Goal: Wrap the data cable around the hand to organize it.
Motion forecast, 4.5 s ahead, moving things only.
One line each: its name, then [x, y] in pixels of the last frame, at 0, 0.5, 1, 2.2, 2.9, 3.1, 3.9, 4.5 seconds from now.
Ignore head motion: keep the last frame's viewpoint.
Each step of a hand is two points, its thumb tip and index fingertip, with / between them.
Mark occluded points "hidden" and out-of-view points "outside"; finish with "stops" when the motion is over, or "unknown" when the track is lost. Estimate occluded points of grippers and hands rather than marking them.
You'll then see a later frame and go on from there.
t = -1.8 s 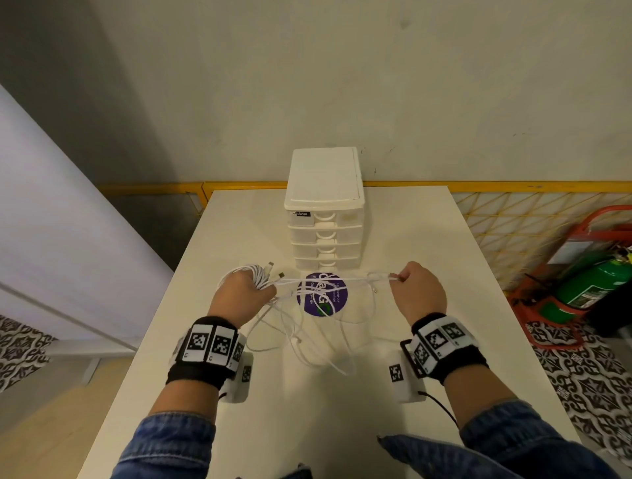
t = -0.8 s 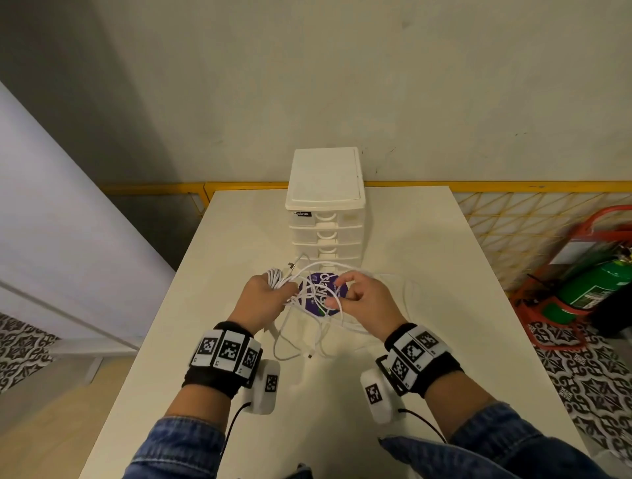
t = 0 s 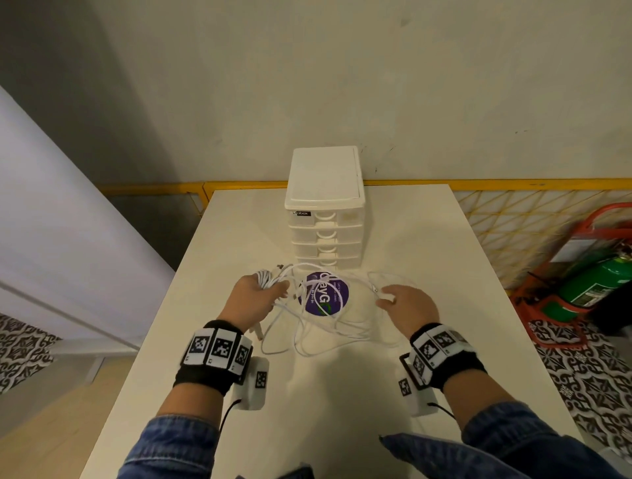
white data cable bundle: [301, 293] [310, 290] [310, 288] [303, 284] [301, 275] [309, 275] [271, 190] [294, 229]
left hand: [284, 282]/[282, 298] [304, 281]/[297, 295] [311, 282]/[288, 296] [277, 250]/[267, 268] [262, 240]/[250, 256] [308, 244]/[290, 259] [226, 110]/[214, 126] [273, 166]/[254, 187]
right hand: [378, 299]/[381, 291] [319, 303]/[320, 277] [347, 281]/[340, 279] [347, 280]/[338, 287] [366, 308]/[364, 295] [322, 265]/[322, 250] [430, 328]/[429, 322] [339, 289]/[328, 301]

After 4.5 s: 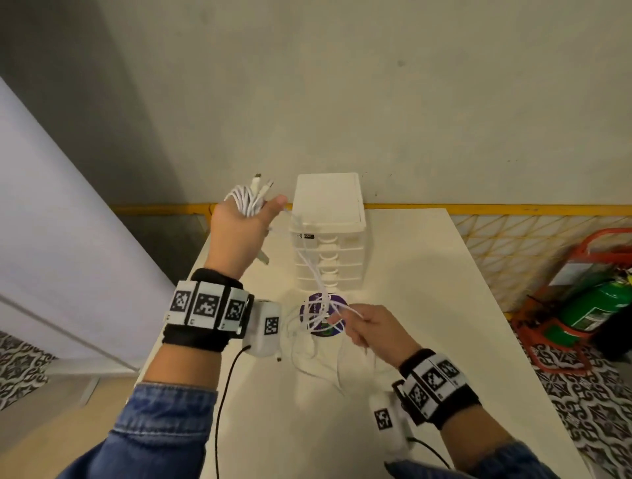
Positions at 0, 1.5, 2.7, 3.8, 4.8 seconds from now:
white data cable bundle: [299, 252] [291, 281] [331, 295] [316, 285] [304, 294]
left hand: [282, 194]/[264, 213] [214, 239]/[205, 254] [341, 297]/[323, 319] [337, 264]/[310, 293] [303, 274]/[290, 285]
right hand: [341, 309]/[330, 322] [415, 299]/[414, 300] [369, 283]/[372, 293] [335, 296]/[337, 313] [367, 303]/[369, 298]

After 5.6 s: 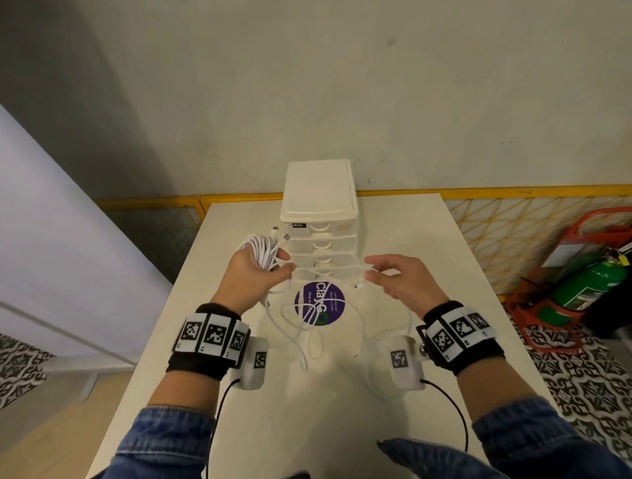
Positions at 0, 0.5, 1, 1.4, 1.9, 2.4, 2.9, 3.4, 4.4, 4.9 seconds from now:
white data cable bundle: [291, 277] [289, 278] [303, 281] [295, 275] [305, 273] [247, 261] [294, 273] [261, 261] [257, 261] [243, 260]
left hand: [293, 264]/[286, 262] [282, 262]/[278, 270] [309, 259]/[305, 276] [292, 246]/[290, 267] [320, 261]/[317, 276] [233, 226]/[237, 239] [305, 249]/[302, 261] [252, 226]/[258, 241] [244, 217]/[250, 230] [229, 219]/[234, 236]
right hand: [366, 272]/[365, 260] [376, 266]/[369, 263] [337, 286]/[330, 264] [323, 305]/[309, 333] [316, 292]/[314, 299] [371, 333]/[375, 341] [313, 319]/[318, 285] [350, 322]/[346, 332] [358, 307]/[358, 317] [379, 309]/[376, 279]

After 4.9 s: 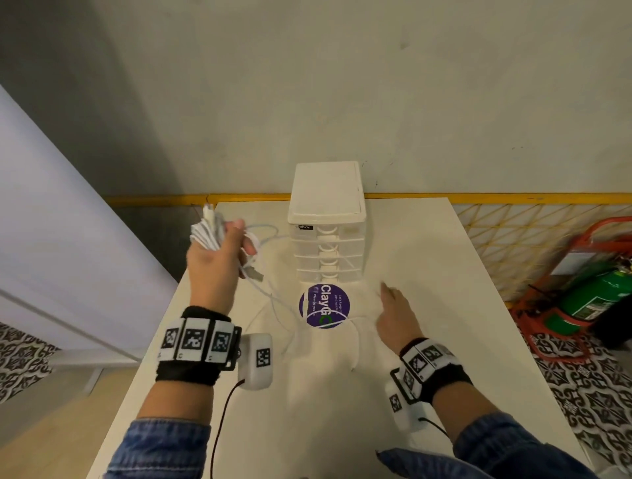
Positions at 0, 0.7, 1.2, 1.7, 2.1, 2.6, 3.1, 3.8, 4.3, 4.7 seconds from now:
white data cable bundle: [250, 262] [262, 268] [283, 277] [290, 277] [291, 273] [291, 270] [291, 270] [299, 268] [301, 271] [305, 280]
left hand: [237, 221]/[242, 238] [253, 234]/[260, 246] [282, 246]/[289, 263] [287, 254]/[293, 266] [292, 271]/[299, 257] [306, 264]/[309, 264] [305, 266]/[312, 258] [315, 268]/[307, 281] [314, 270]/[311, 275] [324, 286]/[320, 291]
right hand: [385, 314]/[383, 284] [363, 282]/[354, 279] [292, 312]/[285, 308] [331, 281]/[320, 284] [330, 276]/[324, 280] [320, 276]/[323, 258] [324, 274]/[327, 250] [319, 280]/[312, 285] [327, 273]/[318, 279] [334, 278]/[333, 283]

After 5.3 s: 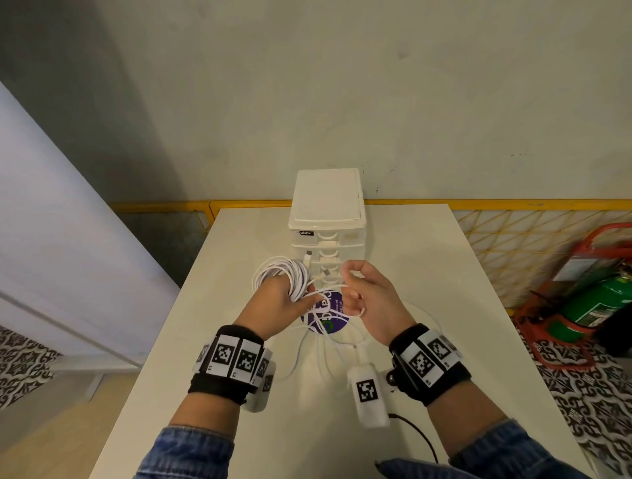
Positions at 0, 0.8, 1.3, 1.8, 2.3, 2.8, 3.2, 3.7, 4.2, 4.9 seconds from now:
white data cable bundle: [304, 283] [288, 284] [280, 283] [300, 286] [283, 285] [275, 280] [301, 283] [289, 281] [299, 286] [299, 288]
left hand: [319, 295]/[310, 299] [296, 277]/[288, 288] [282, 271]/[276, 285] [309, 278]/[302, 293] [287, 272]/[279, 290] [273, 265]/[265, 284] [311, 272]/[296, 291] [291, 269]/[286, 287] [311, 279]/[305, 293] [302, 273]/[303, 291]
right hand: [341, 273]/[342, 273] [357, 279]/[377, 280] [384, 276]/[381, 278] [317, 295]/[310, 278] [398, 284]/[392, 262] [396, 267]/[395, 269] [322, 291]/[319, 283] [412, 292]/[408, 265] [331, 300]/[335, 298] [342, 282]/[343, 286]

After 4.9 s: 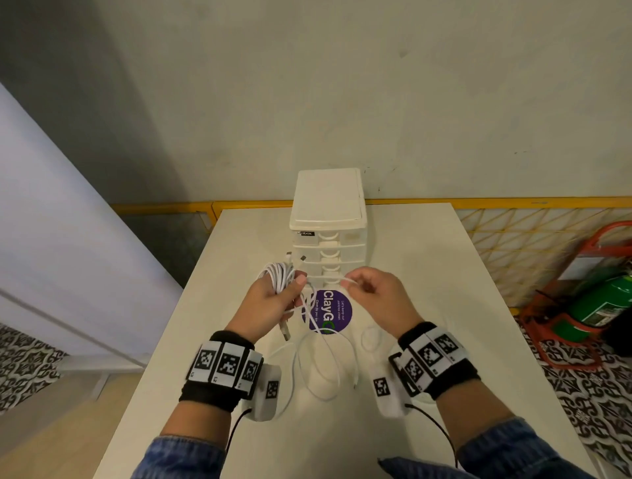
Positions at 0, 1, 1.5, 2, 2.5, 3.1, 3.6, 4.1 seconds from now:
white data cable bundle: [299, 288] [301, 289] [318, 297] [292, 239] [307, 257] [305, 242] [275, 235] [334, 283]
left hand: [302, 273]/[303, 292] [316, 290]/[300, 314] [336, 304]/[323, 325] [258, 193]/[274, 209] [323, 239]/[322, 275] [259, 196]/[297, 217] [309, 235]/[293, 262] [356, 293]/[353, 303]
right hand: [343, 282]/[343, 286] [324, 321]/[329, 251] [360, 253]/[350, 249] [321, 301]/[309, 302] [325, 264]/[318, 262] [348, 280]/[336, 266] [321, 292]/[308, 301] [341, 267]/[331, 251]

